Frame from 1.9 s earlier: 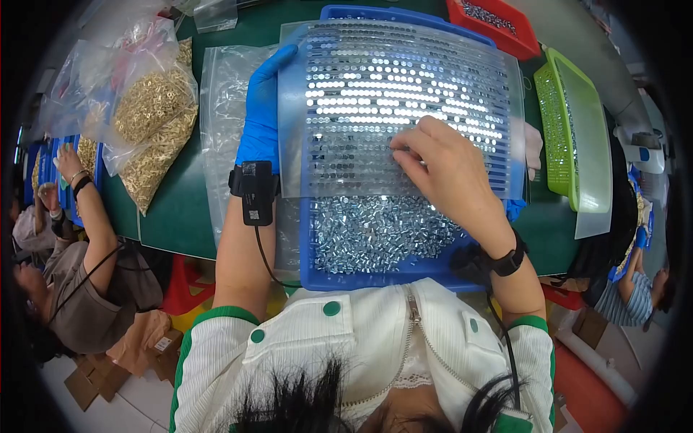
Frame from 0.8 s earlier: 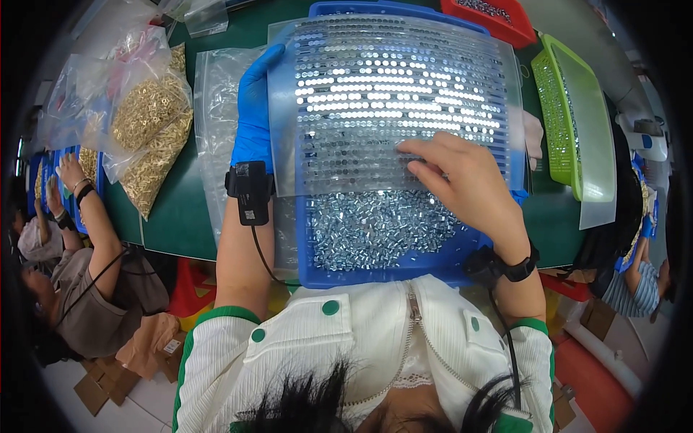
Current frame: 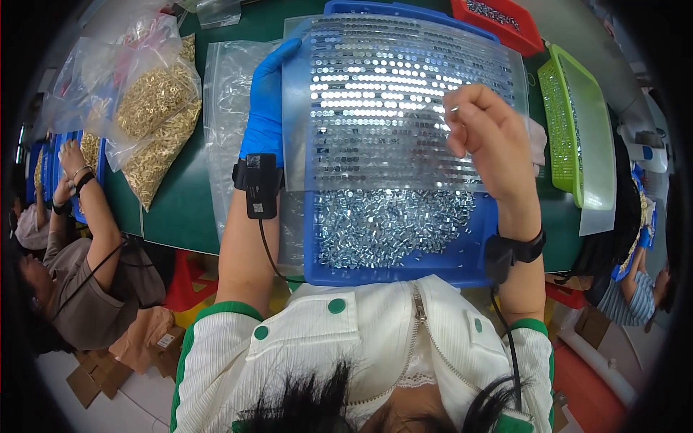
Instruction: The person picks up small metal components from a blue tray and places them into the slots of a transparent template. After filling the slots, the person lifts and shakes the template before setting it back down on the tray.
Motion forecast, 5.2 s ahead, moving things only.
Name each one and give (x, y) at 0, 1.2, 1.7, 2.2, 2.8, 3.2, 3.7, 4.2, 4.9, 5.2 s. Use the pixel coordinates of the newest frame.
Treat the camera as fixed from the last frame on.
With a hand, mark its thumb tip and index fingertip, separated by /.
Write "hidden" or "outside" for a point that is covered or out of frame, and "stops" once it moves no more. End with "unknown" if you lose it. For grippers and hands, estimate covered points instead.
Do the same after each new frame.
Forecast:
handful of small silver metal components: (455, 109) hidden (468, 114) (415, 141) hidden hidden hidden hidden (420, 139) (433, 132)
right hand: (448, 112)/(445, 108) (378, 143)/(378, 135) (469, 102)/(462, 104) (407, 142)/(410, 136) (465, 170)/(459, 147) (440, 184)/(430, 150) (460, 175)/(454, 147) (457, 180)/(451, 159) (416, 144)/(417, 134) (427, 137)/(429, 128)

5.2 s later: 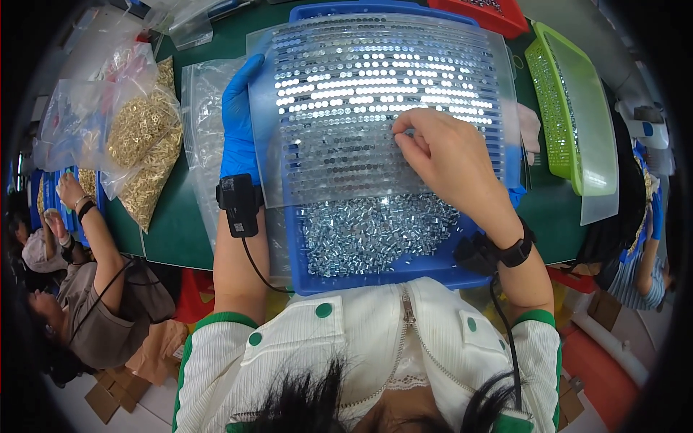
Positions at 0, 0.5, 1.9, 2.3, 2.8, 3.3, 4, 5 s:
handful of small silver metal components: (410, 132) hidden hidden (440, 134) (429, 136) (515, 149) hidden (470, 146)
right hand: (404, 139)/(406, 129) (438, 122)/(435, 122) (431, 152)/(427, 134) (433, 142)/(435, 131) (424, 141)/(424, 129) (515, 131)/(506, 134) (451, 169)/(443, 150) (465, 151)/(468, 146)

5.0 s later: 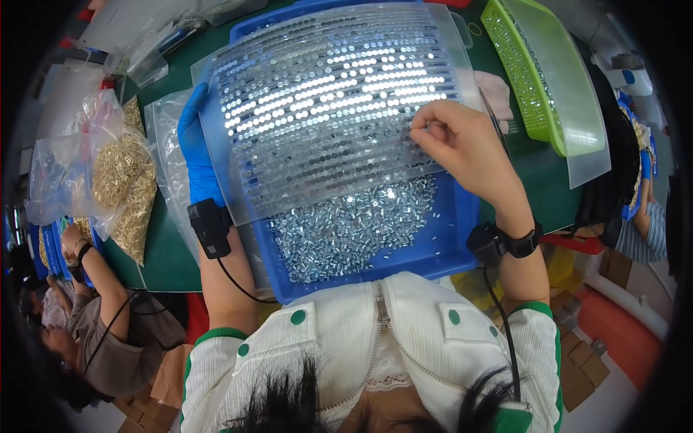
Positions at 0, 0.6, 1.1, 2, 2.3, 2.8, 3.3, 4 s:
handful of small silver metal components: (428, 127) (444, 115) hidden hidden (444, 123) (424, 119) hidden hidden
right hand: (422, 133)/(426, 127) (450, 109)/(442, 112) (450, 144)/(439, 133) (439, 146)/(426, 123) (439, 132)/(437, 117) (420, 125)/(418, 113) (441, 148)/(436, 137) (426, 145)/(425, 133)

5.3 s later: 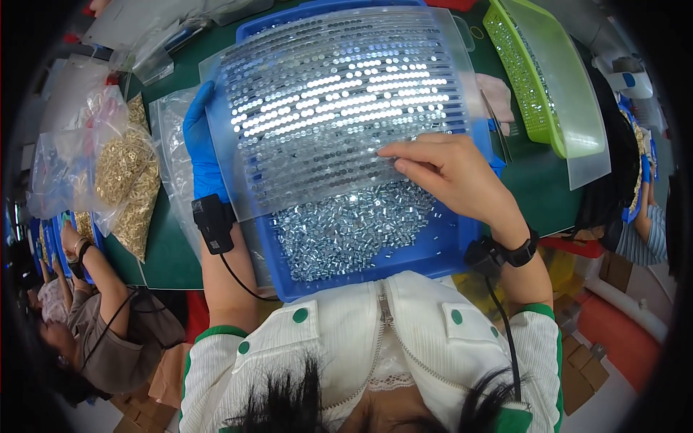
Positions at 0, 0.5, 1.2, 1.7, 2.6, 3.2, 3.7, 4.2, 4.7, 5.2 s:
transparent slotted template: (343, 105) (340, 104) (336, 104) (336, 96) (333, 99) (333, 96) (328, 96) (337, 97) stops
handful of small silver metal components: hidden hidden hidden hidden hidden (303, 180) (315, 165) hidden hidden hidden
left hand: (203, 94)/(225, 65) (206, 89)/(227, 59) (214, 82)/(233, 54) stops
right hand: (404, 166)/(387, 150) (408, 157)/(397, 144) (368, 171)/(354, 154) (323, 184)/(306, 165) (333, 209)/(313, 182) (300, 189)/(294, 178) (287, 175)/(289, 168) (368, 192)/(356, 172) (349, 202)/(327, 174) (348, 201)/(326, 174)

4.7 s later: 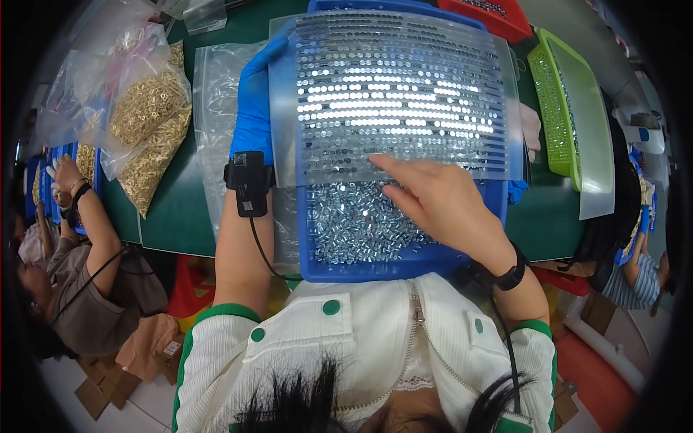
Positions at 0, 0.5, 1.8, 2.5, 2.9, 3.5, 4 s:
handful of small silver metal components: hidden hidden hidden (477, 148) hidden hidden (450, 155)
left hand: (279, 42)/(300, 25) (280, 43)/(298, 28) (272, 46)/(300, 24) (278, 43)/(298, 27) (275, 43)/(291, 26) (267, 50)/(289, 34) (269, 43)/(291, 31)
right hand: (396, 189)/(382, 158) (397, 188)/(382, 157) (424, 178)/(420, 156) (475, 138)/(470, 143) (453, 183)/(447, 164) (459, 185)/(453, 159) (446, 161)/(446, 147)

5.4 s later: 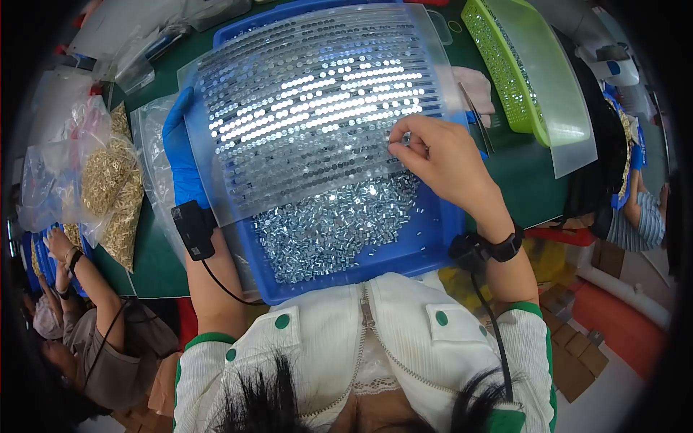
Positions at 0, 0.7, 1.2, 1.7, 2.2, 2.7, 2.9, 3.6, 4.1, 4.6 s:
transparent slotted template: (318, 106) (318, 104) (318, 106) (320, 106) (317, 105) (318, 105) (310, 106) (310, 97) (310, 92) (312, 90)
handful of small silver metal components: (406, 139) (457, 157) (423, 155) (387, 154) (424, 136) (347, 163) (348, 161) (315, 169) (291, 175) (328, 152)
left hand: (176, 107)/(197, 70) (185, 99)/(204, 73) (189, 94)/(206, 73) (187, 93)/(202, 76) (188, 95)/(209, 66) (191, 88)/(209, 59) (181, 96)/(200, 61) unknown
right hand: (402, 145)/(400, 137) (430, 152)/(426, 152) (402, 169)/(393, 155) (380, 163)/(379, 151) (417, 123)/(413, 128) (341, 172)/(337, 161) (339, 171)/(340, 161) (304, 183)/(300, 175) (287, 183)/(282, 172) (308, 144)/(311, 151)

